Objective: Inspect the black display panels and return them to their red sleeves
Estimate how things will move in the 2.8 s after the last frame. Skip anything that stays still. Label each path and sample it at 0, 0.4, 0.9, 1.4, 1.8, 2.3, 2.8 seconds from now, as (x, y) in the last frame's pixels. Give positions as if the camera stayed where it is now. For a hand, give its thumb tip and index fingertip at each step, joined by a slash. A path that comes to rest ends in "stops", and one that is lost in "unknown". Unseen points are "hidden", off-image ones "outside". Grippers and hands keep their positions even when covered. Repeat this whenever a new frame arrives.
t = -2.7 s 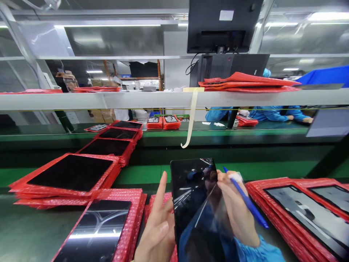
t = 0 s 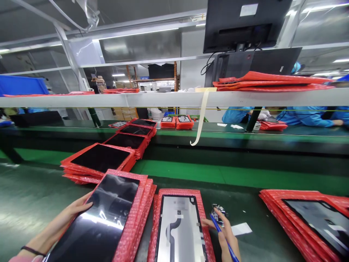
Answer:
black display panel: (179, 230) (179, 230) (179, 230) (179, 230) (184, 231) (201, 203) (189, 192)
blue pen: (224, 237) outside outside (220, 256) (231, 256) (285, 239) (254, 217)
red bubble-wrap sleeve: hidden (137, 222) (139, 210) stops
right hand: (219, 228)/(213, 212) (195, 245)/(201, 256) (196, 255)/outside (198, 239)/(207, 256) (207, 234)/(206, 251) (245, 193)/(230, 192) (220, 200)/(212, 190)

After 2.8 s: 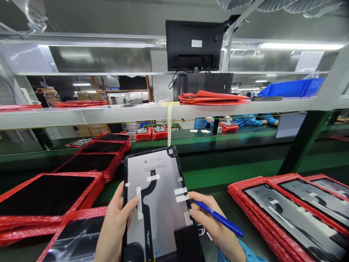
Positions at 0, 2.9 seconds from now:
black display panel: (159, 211) (172, 204)
blue pen: (217, 217) (227, 214)
left hand: (142, 191)/(133, 177) (120, 198)/(120, 196)
right hand: (189, 210)/(183, 200) (205, 198)/(189, 192)

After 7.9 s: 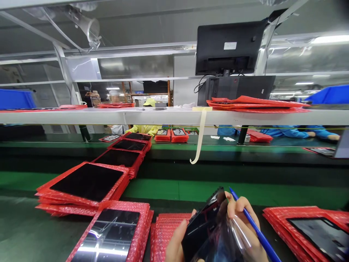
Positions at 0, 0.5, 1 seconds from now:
black display panel: (212, 234) (206, 234) (213, 242)
blue pen: (254, 226) (253, 223) (267, 225)
right hand: (230, 213)/(239, 213) (227, 206)/(235, 210) (240, 203)/(245, 203)

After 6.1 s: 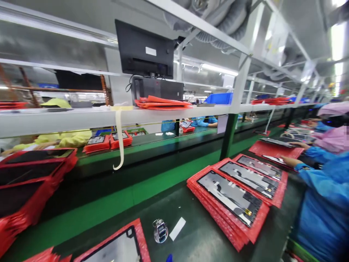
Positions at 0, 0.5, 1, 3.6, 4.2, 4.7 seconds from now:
black display panel: (116, 250) (116, 250) hidden (90, 239) (90, 244) (94, 243)
blue pen: hidden hidden (196, 213) hidden (160, 210) (158, 205)

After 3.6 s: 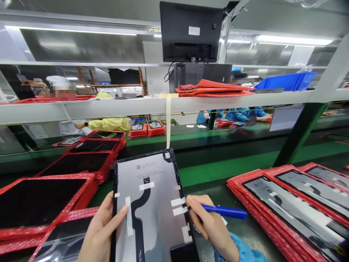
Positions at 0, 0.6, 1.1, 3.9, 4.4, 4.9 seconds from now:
black display panel: (152, 213) (153, 217) (155, 217) hidden hidden (174, 210)
blue pen: hidden (216, 208) (214, 202) hidden hidden (239, 221)

